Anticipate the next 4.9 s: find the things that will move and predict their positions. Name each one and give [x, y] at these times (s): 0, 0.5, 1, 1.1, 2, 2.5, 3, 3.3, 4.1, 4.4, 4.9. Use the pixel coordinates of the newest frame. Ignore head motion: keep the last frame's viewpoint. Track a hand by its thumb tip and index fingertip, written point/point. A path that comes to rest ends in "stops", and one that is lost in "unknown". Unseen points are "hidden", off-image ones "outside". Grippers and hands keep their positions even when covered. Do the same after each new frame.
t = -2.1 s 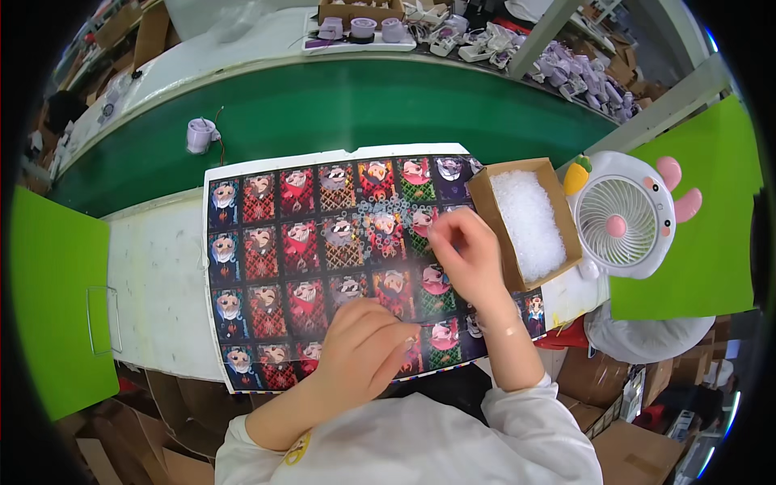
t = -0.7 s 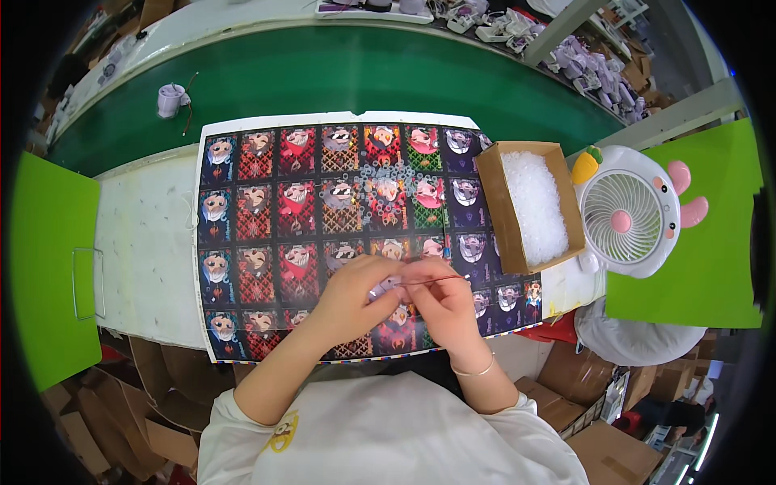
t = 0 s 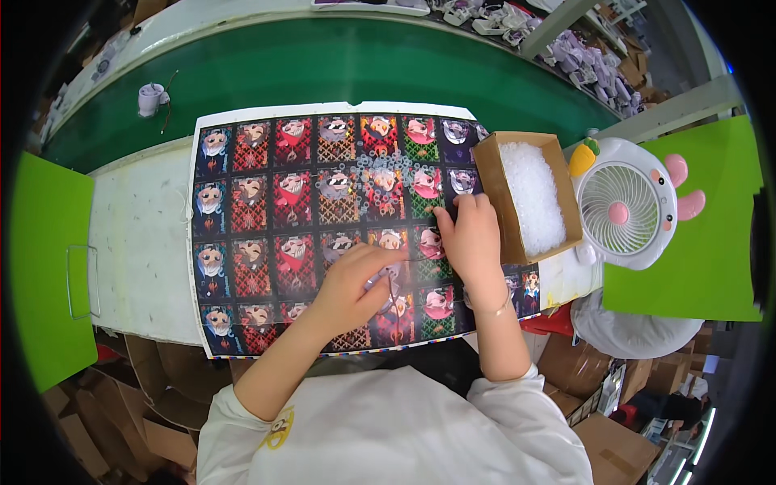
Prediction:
lilac plastic housing with wires: [386, 284] [385, 287] [386, 283] [387, 282] [386, 288] [376, 289] [351, 286] [358, 274] [369, 265] [368, 264] [369, 277]
thin metal tool with blue handle: [423, 252] [406, 270] [398, 277] [402, 274] [450, 244] [477, 227] stops
left hand: [381, 286]/[402, 258] [380, 282]/[399, 252] [383, 276]/[399, 250] [383, 274]/[399, 248] [379, 272]/[393, 253] [370, 284]/[384, 263] [359, 315]/[366, 305] [365, 294]/[372, 286] [384, 290]/[389, 275] [386, 290]/[392, 279] [383, 288]/[386, 275]
right hand: [446, 210]/[455, 209] [423, 285]/[424, 280] [401, 296]/[400, 277] [400, 288]/[400, 272] [426, 266]/[415, 257] [390, 311]/[391, 276] [399, 223]/[403, 214] [397, 236]/[405, 233] [398, 293]/[407, 283] [406, 294]/[413, 284] [417, 291]/[414, 285]

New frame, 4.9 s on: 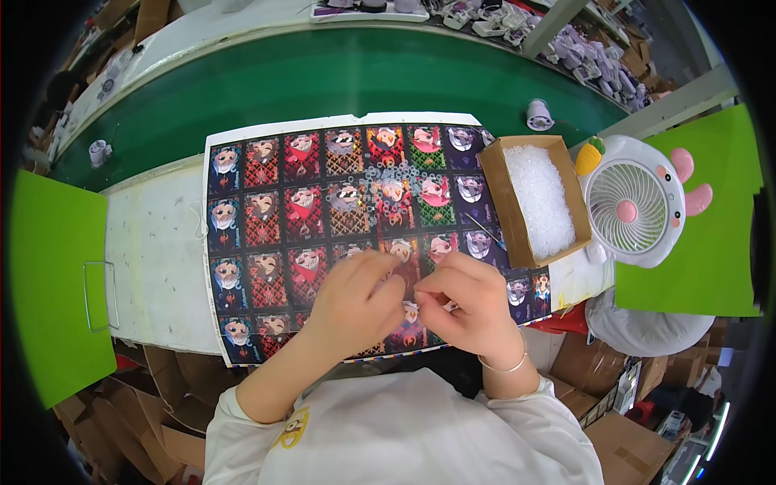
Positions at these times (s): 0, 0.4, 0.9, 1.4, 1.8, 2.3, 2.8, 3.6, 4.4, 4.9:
lilac plastic housing with wires: [381, 283] [382, 292] [381, 299] [389, 301] [392, 303] [394, 299] [392, 297] [397, 306] [205, 92] [205, 92]
lilac plastic housing with wires: [538, 115] [538, 115] [538, 115] [538, 115] [538, 115] [538, 115] [538, 115] [538, 115] [538, 115] [456, 46]
thin metal tool with blue handle: [487, 233] [487, 233] [459, 245] [429, 258] hidden hidden hidden [435, 257] hidden hidden
left hand: [395, 295]/[397, 282] [380, 285]/[389, 262] [377, 289]/[395, 269] [382, 294]/[399, 268] [385, 290]/[399, 262] [387, 285]/[403, 260] [389, 281]/[400, 259] [388, 287]/[404, 269] [322, 77]/[326, 55] [403, 70]/[409, 71]
right hand: [427, 297]/[424, 291] [399, 279]/[395, 268] [452, 238]/[453, 227] [437, 269]/[440, 264] [409, 288]/[396, 275] [414, 294]/[410, 284] [409, 288]/[409, 285] [442, 265]/[443, 262] [457, 248]/[462, 231] [430, 250]/[432, 236]

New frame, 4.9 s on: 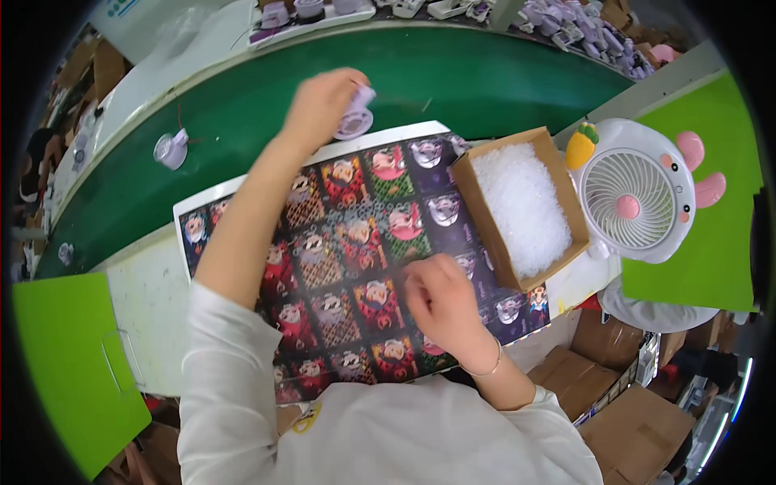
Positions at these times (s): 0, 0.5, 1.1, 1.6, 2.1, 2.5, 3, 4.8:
lilac plastic housing with wires: [354, 115] [365, 363] [390, 339] [392, 337] [395, 335] [396, 333] [394, 347] [396, 344]
left hand: [357, 91]/[365, 89] [363, 349]/[364, 339] [393, 366]/[398, 351] [397, 366]/[403, 349] [405, 367]/[405, 361] [390, 324]/[395, 312] [394, 326]/[404, 309] [394, 321]/[405, 309]
right hand: [412, 286]/[412, 273] [381, 282]/[384, 277] [407, 369]/[406, 365] [411, 362]/[409, 357] [416, 363]/[418, 364] [433, 304]/[426, 309] [412, 329]/[404, 319] [413, 326]/[413, 324]

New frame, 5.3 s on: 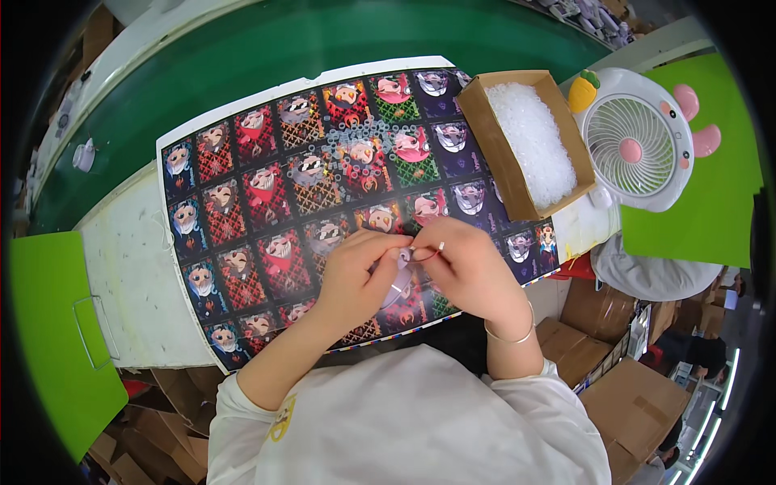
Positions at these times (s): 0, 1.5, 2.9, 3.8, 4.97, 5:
lilac plastic housing with wires: [399, 278] [319, 267] [324, 271] [358, 266] stops
left hand: [393, 253]/[406, 241] [366, 311]/[371, 290] [389, 302]/[386, 292] [362, 260]/[373, 229] [359, 259]/[378, 224] [361, 259]/[378, 224]
right hand: [429, 248]/[428, 247] [407, 264]/[413, 258] [390, 303]/[390, 290] [432, 222]/[418, 227] [380, 269]/[385, 264] [380, 268]/[384, 262]

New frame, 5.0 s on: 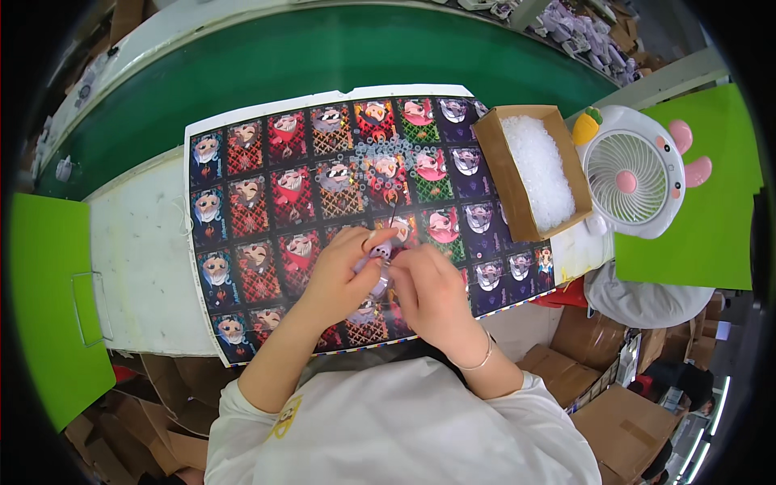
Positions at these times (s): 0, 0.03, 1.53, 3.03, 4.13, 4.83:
lilac plastic housing with wires: [377, 267] [376, 265] [228, 80] [144, 104] stops
left hand: [374, 264]/[394, 232] [376, 263]/[395, 232] [236, 91]/[240, 76] [278, 210]/[275, 164] [364, 207]/[359, 160] [268, 155]/[294, 134]
right hand: [394, 273]/[400, 268] [394, 272]/[399, 266] outside [435, 167]/[435, 165] [428, 181]/[420, 164] [426, 182]/[421, 173]

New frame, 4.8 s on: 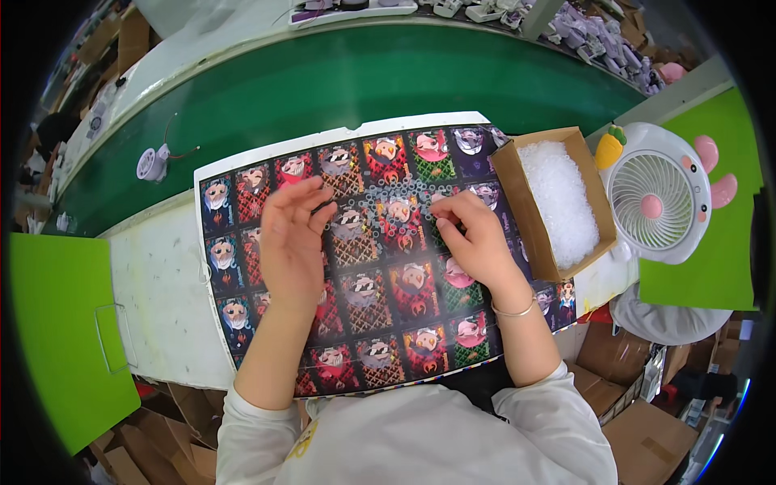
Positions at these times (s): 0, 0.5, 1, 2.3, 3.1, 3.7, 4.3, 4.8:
left hand: [276, 212]/[302, 186] [324, 267]/[319, 259] [340, 228]/[335, 211] [361, 247]/[363, 234] [361, 247]/[363, 233] [363, 248]/[365, 233] [354, 249]/[358, 234] [354, 249]/[358, 233]
right hand: [443, 222]/[438, 212] [443, 224]/[438, 212] [442, 225]/[434, 210] [450, 217]/[448, 194] [449, 219]/[446, 203] [449, 219]/[445, 207] [492, 237]/[490, 216] [670, 241]/[678, 240]

